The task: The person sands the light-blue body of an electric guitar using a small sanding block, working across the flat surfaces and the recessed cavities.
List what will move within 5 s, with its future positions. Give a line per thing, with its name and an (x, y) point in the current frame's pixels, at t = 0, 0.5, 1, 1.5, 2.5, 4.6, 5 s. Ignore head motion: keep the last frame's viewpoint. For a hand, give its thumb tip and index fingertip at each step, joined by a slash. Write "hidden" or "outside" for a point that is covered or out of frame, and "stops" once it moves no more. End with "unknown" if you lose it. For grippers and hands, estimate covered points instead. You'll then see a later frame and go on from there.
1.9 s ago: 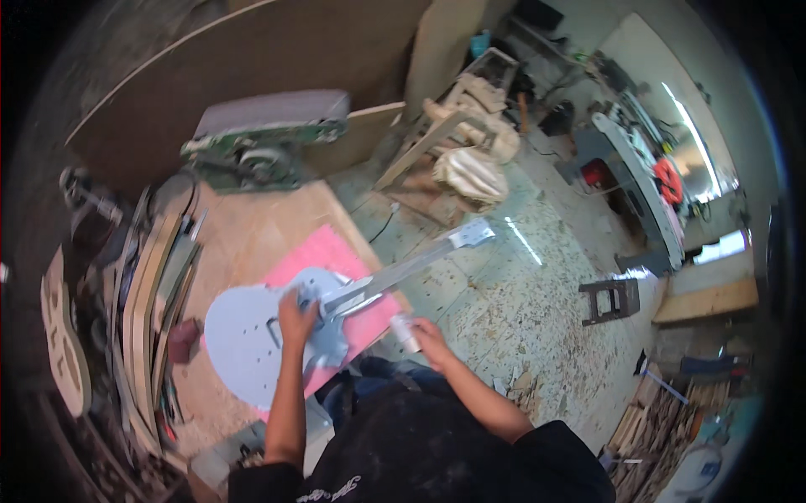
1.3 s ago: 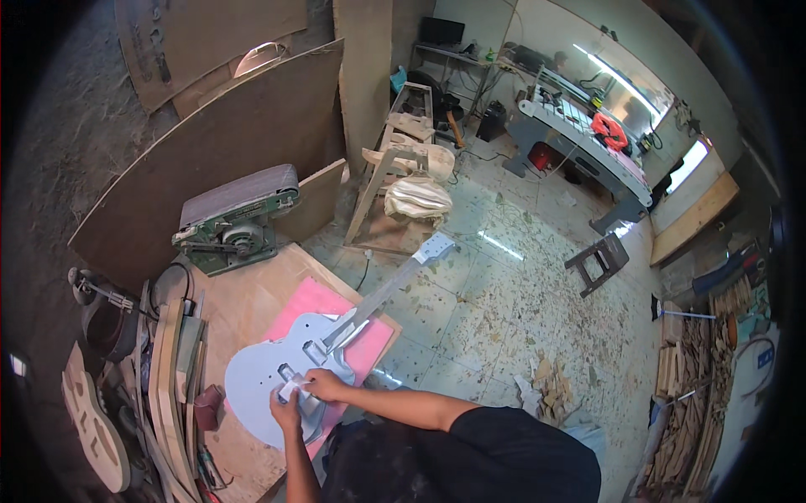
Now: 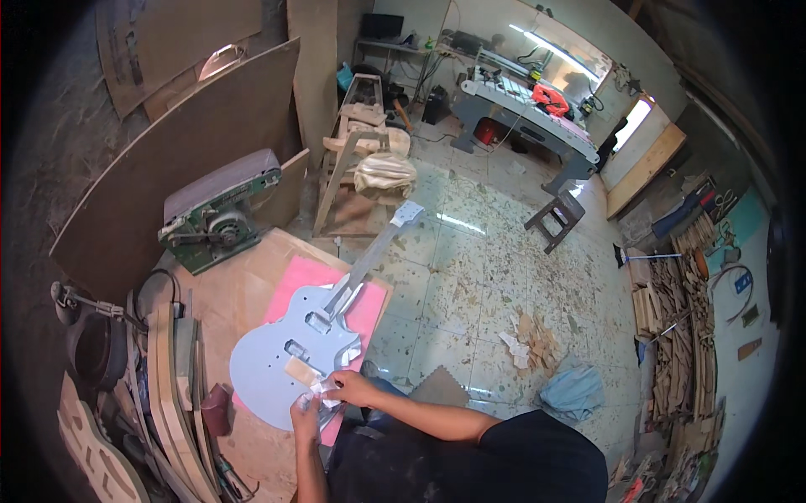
worn white-grey sandpaper piece: (320, 394) (328, 392) (342, 330) (343, 329) (338, 336) stops
left hand: (316, 395)/(319, 394) (324, 398)/(323, 398) (261, 368)/(251, 363) stops
right hand: (322, 395)/(328, 390) (336, 392)/(333, 386) (350, 333)/(340, 326) (350, 332)/(340, 326) (348, 336)/(338, 329) stops

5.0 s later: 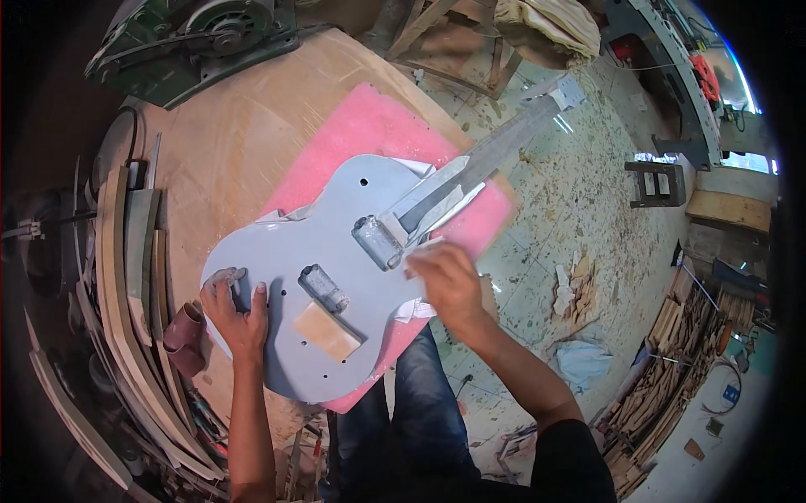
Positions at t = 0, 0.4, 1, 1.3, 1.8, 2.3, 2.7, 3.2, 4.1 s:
worn white-grey sandpaper piece: (413, 263) (405, 268) (414, 263) (407, 271) (406, 272) (403, 271) (463, 266) (441, 255) (419, 184)
left hand: (258, 285)/(238, 275) (258, 286)/(237, 275) (259, 287)/(238, 275) (260, 287)/(236, 275) (259, 288)/(238, 276) (259, 287)/(238, 275) (258, 287)/(238, 275) (261, 288)/(239, 275) (280, 290)/(250, 280)
right hand: (424, 274)/(414, 261) (414, 285)/(405, 271) (420, 278)/(412, 265) (419, 280)/(409, 269) (420, 276)/(410, 265) (418, 279)/(407, 269) (474, 274)/(464, 260) (454, 265)/(444, 249) (436, 186)/(419, 182)

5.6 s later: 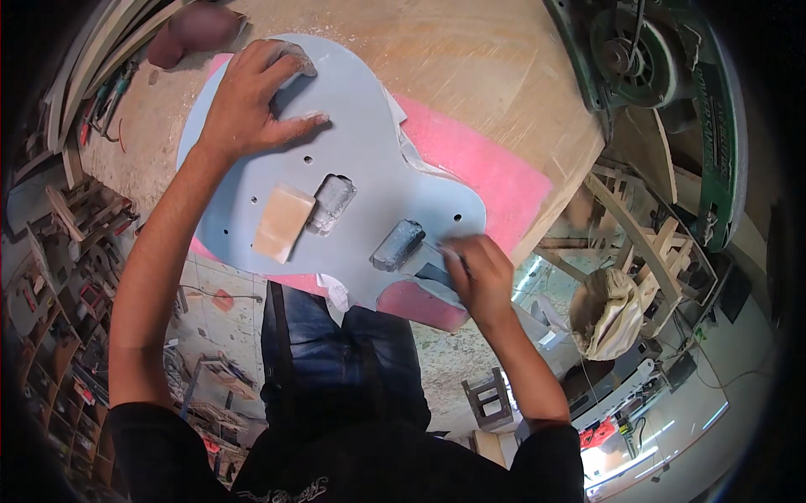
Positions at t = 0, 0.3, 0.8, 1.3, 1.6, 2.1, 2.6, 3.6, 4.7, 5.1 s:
worn white-grey sandpaper piece: (445, 249) (445, 250) (444, 247) (448, 250) (455, 255) (502, 277) (525, 322) (438, 386) (206, 313) (191, 295)
left hand: (311, 116)/(301, 70) (311, 114)/(302, 68) (304, 110)/(299, 66) (298, 104)/(299, 61) (295, 101)/(293, 61) (299, 74)/(266, 30) (497, 215)/(508, 159) (238, 152)/(228, 106) (195, 322)/(213, 294) (181, 303)/(185, 283)
right hand: (451, 254)/(452, 246) (448, 256)/(449, 246) (444, 251)/(444, 241) (442, 251)/(446, 243) (446, 255)/(450, 246) (495, 282)/(502, 271) (516, 316)/(525, 314) (431, 380)/(440, 379) (216, 317)/(232, 305) (198, 298)/(209, 285)

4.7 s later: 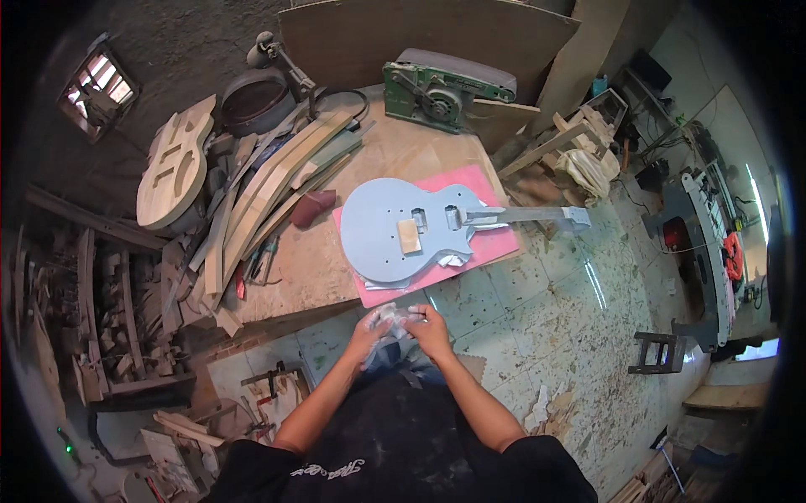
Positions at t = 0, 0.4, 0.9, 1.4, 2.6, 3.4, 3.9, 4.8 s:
small tan sanding block: (408, 236) (408, 236) (407, 232) (335, 257) (331, 258) (320, 248) (389, 223) (396, 189)
worn white-grey sandpaper piece: (395, 322) (381, 313) (323, 269) (337, 245) (339, 247) (335, 250) (392, 231) (390, 203)
left hand: (392, 319)/(394, 306) (377, 319)/(374, 312) (322, 269)/(317, 265) (332, 245)/(333, 233) (328, 243)/(329, 241) (326, 249)/(330, 228) (359, 238)/(354, 219) (359, 226)/(353, 214)
right hand: (403, 320)/(408, 310) (387, 308)/(390, 300) (405, 250)/(425, 230) (339, 262)/(344, 239) (352, 241)/(338, 242) (346, 235)/(325, 236) (382, 240)/(383, 234) (394, 210)/(399, 199)

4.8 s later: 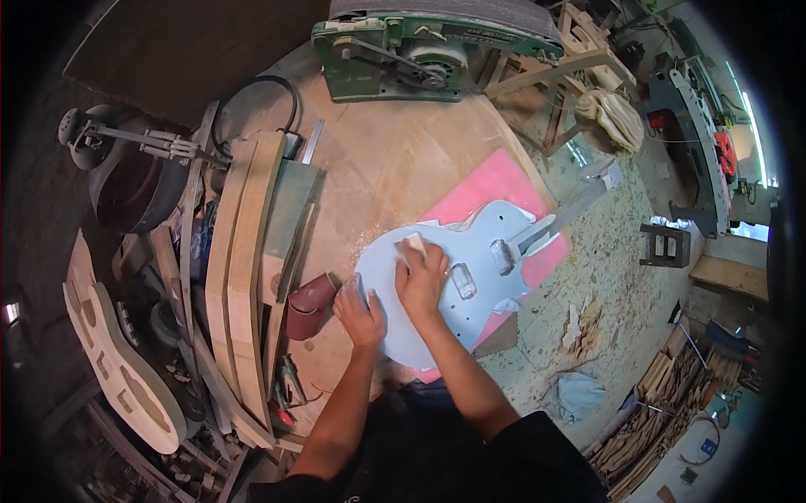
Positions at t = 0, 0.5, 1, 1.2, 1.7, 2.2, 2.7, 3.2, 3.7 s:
small tan sanding block: (414, 248) (407, 241) (388, 253) (378, 273) (389, 251) (384, 245) (376, 273) (382, 261) (387, 239)
worn white-grey sandpaper piece: (403, 250) (396, 244) (375, 271) (366, 282) (365, 283) (365, 283) (365, 284) hidden hidden
right hand: (413, 259)/(413, 241) (389, 273)/(384, 254) (380, 278)/(373, 260) (375, 287)/(367, 272) (381, 272)/(374, 255) (379, 274)/(371, 258) (375, 283)/(369, 268) (375, 281)/(371, 268) (381, 274)/(373, 258)

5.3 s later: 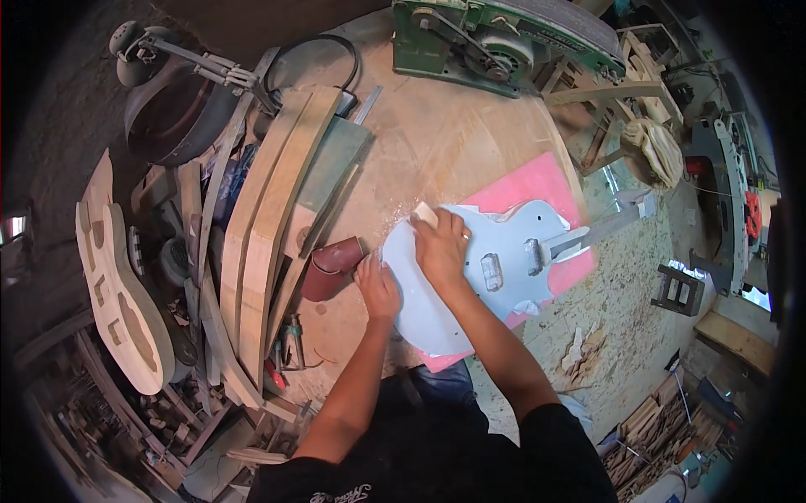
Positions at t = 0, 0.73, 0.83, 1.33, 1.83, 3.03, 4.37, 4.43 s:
small tan sanding block: (426, 215) (434, 234) (434, 234) (406, 246) (395, 270) (404, 319) (420, 298) (437, 326)
worn white-grey sandpaper piece: (414, 221) (422, 241) (423, 241) hidden hidden hidden hidden hidden
left hand: (384, 266)/(378, 250) (381, 265)/(375, 251) (382, 265)/(376, 250) (376, 284)/(376, 266) (398, 327)/(400, 307) (429, 329)/(420, 323) stops
right hand: (418, 235)/(414, 219) (425, 251)/(419, 236) (426, 252)/(421, 236) (404, 274)/(394, 260) (406, 296)/(393, 288) (434, 327)/(417, 329) (442, 309)/(426, 308) (449, 321)/(433, 323)

